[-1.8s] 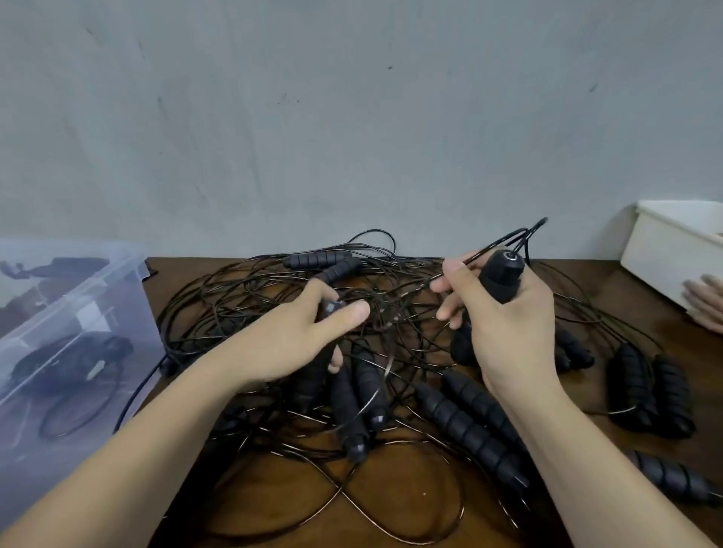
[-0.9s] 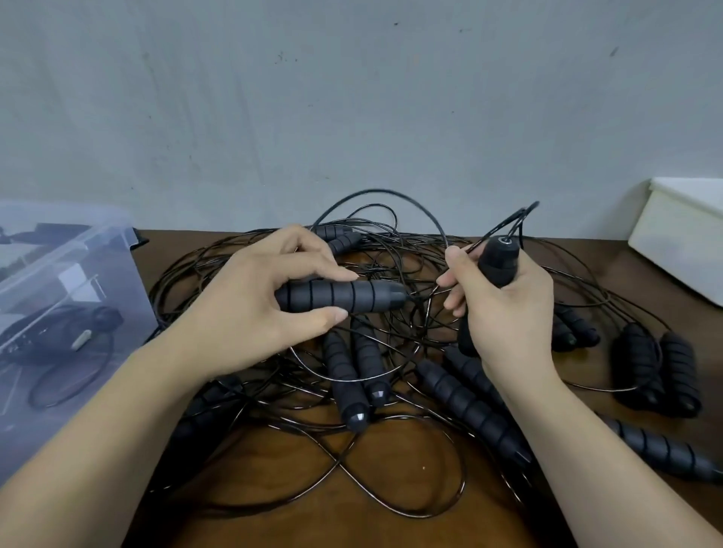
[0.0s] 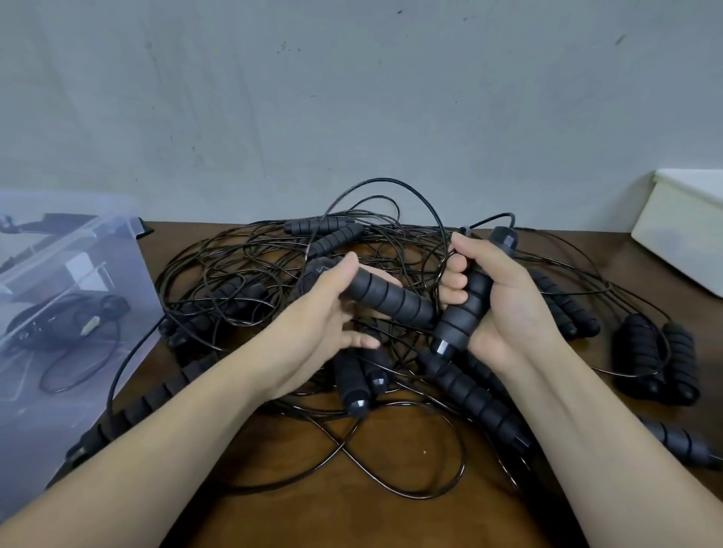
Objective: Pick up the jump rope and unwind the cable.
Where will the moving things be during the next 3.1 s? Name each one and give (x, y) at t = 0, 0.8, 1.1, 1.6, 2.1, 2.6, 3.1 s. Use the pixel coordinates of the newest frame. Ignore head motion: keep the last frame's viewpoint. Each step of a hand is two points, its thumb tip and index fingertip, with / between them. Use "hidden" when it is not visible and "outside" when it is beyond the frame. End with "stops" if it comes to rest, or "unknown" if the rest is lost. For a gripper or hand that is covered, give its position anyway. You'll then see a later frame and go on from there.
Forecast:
black jump rope with foam handles: (472, 296) (462, 300) (464, 299) (461, 299) (448, 302) stops
left hand: (359, 259)/(394, 291) (293, 237)/(395, 289) (339, 243)/(391, 292) (376, 285)/(386, 287) (357, 260)/(374, 257) (384, 290)/(379, 265) (368, 280)/(393, 281)
right hand: (449, 240)/(458, 251) (435, 243)/(453, 261) (435, 246)/(454, 260) (433, 251)/(447, 268) (421, 259)/(429, 273) (424, 259)/(429, 269) (428, 257)/(438, 270)

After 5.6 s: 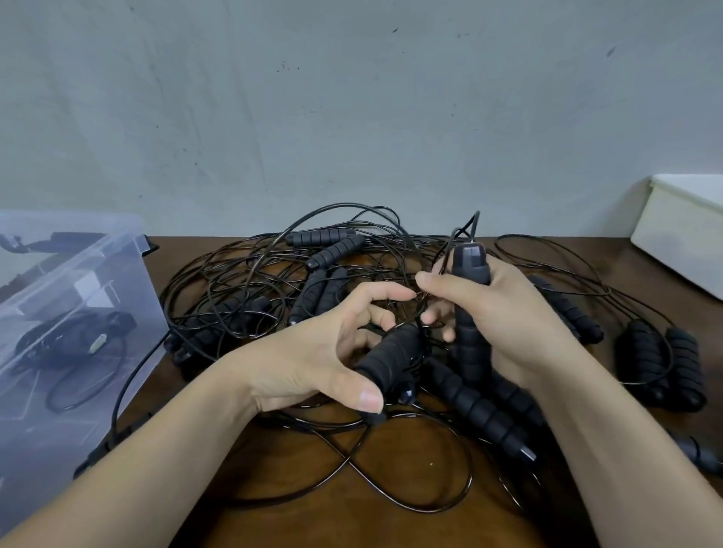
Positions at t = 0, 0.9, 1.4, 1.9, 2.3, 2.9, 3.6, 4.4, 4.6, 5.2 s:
black jump rope with foam handles: (468, 321) (466, 321) (458, 317) (444, 329) (452, 324) (449, 325) (438, 299) (463, 206) (465, 213) (463, 217)
left hand: (380, 399)/(422, 299) (392, 369)/(389, 281) (350, 268)/(374, 282) (384, 302)/(372, 264) (383, 300)/(391, 271) (333, 249)/(359, 254) (424, 242)/(434, 205) (411, 201)/(400, 166) (405, 207)/(397, 183) (391, 219)/(369, 232)
right hand: (422, 277)/(432, 282) (436, 268)/(446, 271) (430, 270)/(445, 269) (411, 283)/(421, 283) (419, 275)/(434, 275) (410, 278)/(422, 279) (390, 313)/(405, 311) (393, 167)/(412, 174) stops

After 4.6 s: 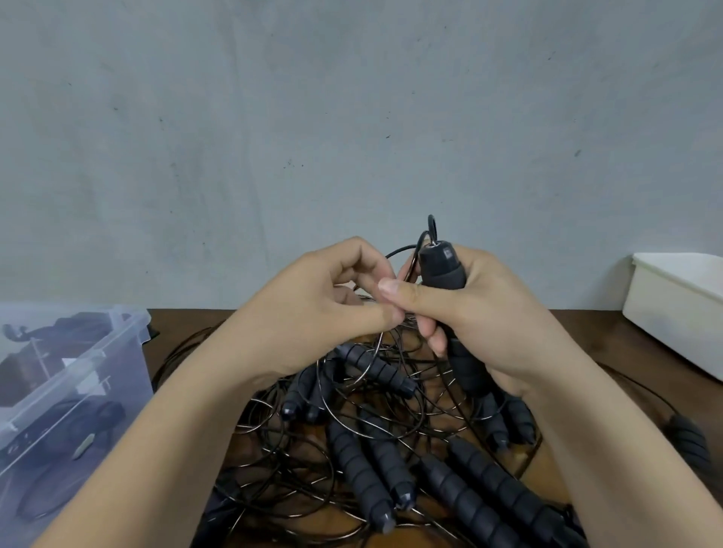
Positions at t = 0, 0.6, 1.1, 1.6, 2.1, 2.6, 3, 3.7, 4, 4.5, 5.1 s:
black jump rope with foam handles: (453, 324) (452, 328) (482, 289) (451, 319) (435, 332) (479, 298) (473, 304) (532, 267) (446, 319) (518, 275) (476, 294)
left hand: (397, 317)/(389, 293) (384, 325)/(364, 336) (337, 284)/(361, 284) (329, 235)/(348, 258) (377, 283)/(379, 307) (393, 319)/(385, 354) (358, 269)/(364, 308) (366, 278)/(372, 316) (380, 284)/(386, 321) (369, 279)/(376, 311) (382, 283)/(386, 312)
right hand: (388, 285)/(403, 293) (384, 283)/(402, 292) (450, 222)/(457, 233) (407, 254)/(404, 265) (381, 267)/(375, 296) (437, 244)/(438, 251) (430, 246)/(417, 260) (510, 204)/(507, 213) (395, 266)/(399, 281) (488, 216)/(495, 223) (432, 242)/(449, 254)

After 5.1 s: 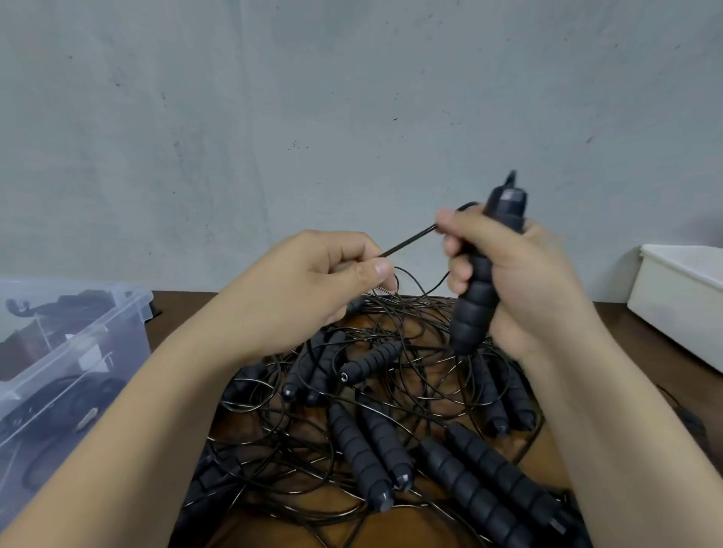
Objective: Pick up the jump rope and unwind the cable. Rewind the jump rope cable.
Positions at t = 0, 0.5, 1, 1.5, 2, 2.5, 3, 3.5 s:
black jump rope with foam handles: (482, 275) (452, 294) (482, 280) (490, 267) (458, 348) (406, 424) (390, 406) (399, 366)
left hand: (386, 261)/(390, 291) (399, 269)/(401, 298) (379, 256)/(379, 292) (389, 265)/(383, 295) (386, 367)/(383, 347) (372, 365)/(367, 348) (362, 362)/(351, 340) (387, 303)/(390, 307)
right hand: (439, 222)/(456, 234) (406, 242)/(409, 261) (443, 213)/(438, 230) (453, 204)/(466, 225) (423, 271)/(429, 309) (401, 379)/(396, 367) (358, 422)/(386, 361) (400, 417)/(400, 342)

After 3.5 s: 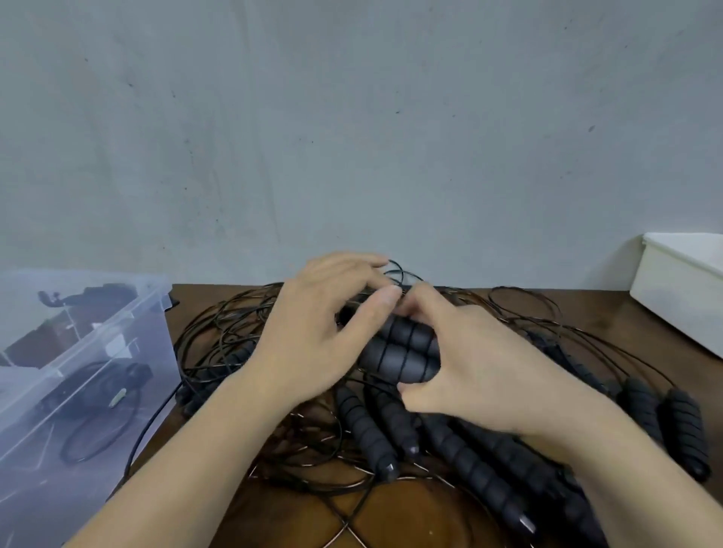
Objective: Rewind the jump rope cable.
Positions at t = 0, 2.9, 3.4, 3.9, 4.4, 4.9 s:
black jump rope with foam handles: (401, 345) (405, 185) (415, 197) (395, 292) (413, 211) (402, 200)
left hand: (389, 287)/(393, 291) (413, 235)/(411, 288) (400, 239)/(377, 261) (406, 259)/(369, 263) (401, 226)/(396, 269) (415, 238)/(412, 275)
right hand: (402, 392)/(402, 324) (442, 189)/(429, 167) (414, 212)/(419, 193) (392, 309)/(398, 292) (475, 192)/(434, 206) (416, 199)/(432, 186)

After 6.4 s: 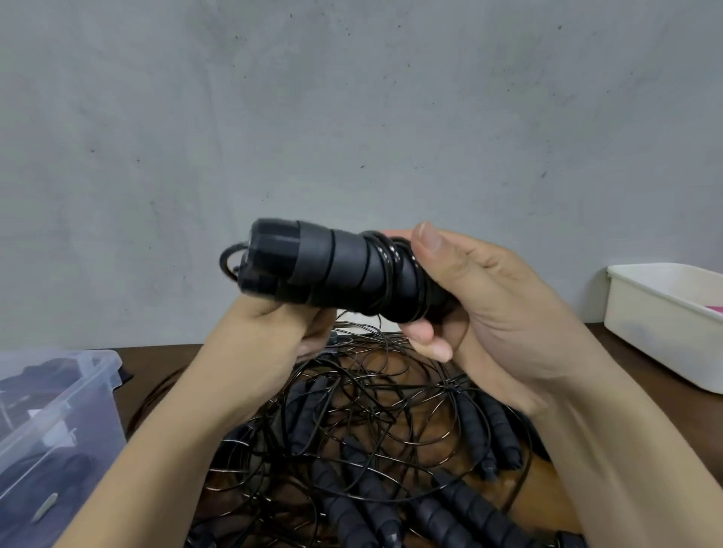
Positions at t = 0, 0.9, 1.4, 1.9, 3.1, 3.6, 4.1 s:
black jump rope with foam handles: (356, 273) (390, 243) (376, 304) (378, 332) (377, 305) (382, 340) (360, 279)
left hand: (325, 287)/(331, 330) (365, 315)/(366, 331) (333, 296)/(342, 317) (333, 306)/(333, 323) (298, 285)/(297, 317) unknown
right hand: (427, 240)/(363, 258) (396, 250)/(405, 211) (386, 289)/(374, 273) (415, 278)/(379, 294) (391, 280)/(381, 278) (409, 274)/(380, 320) (408, 245)/(366, 264)

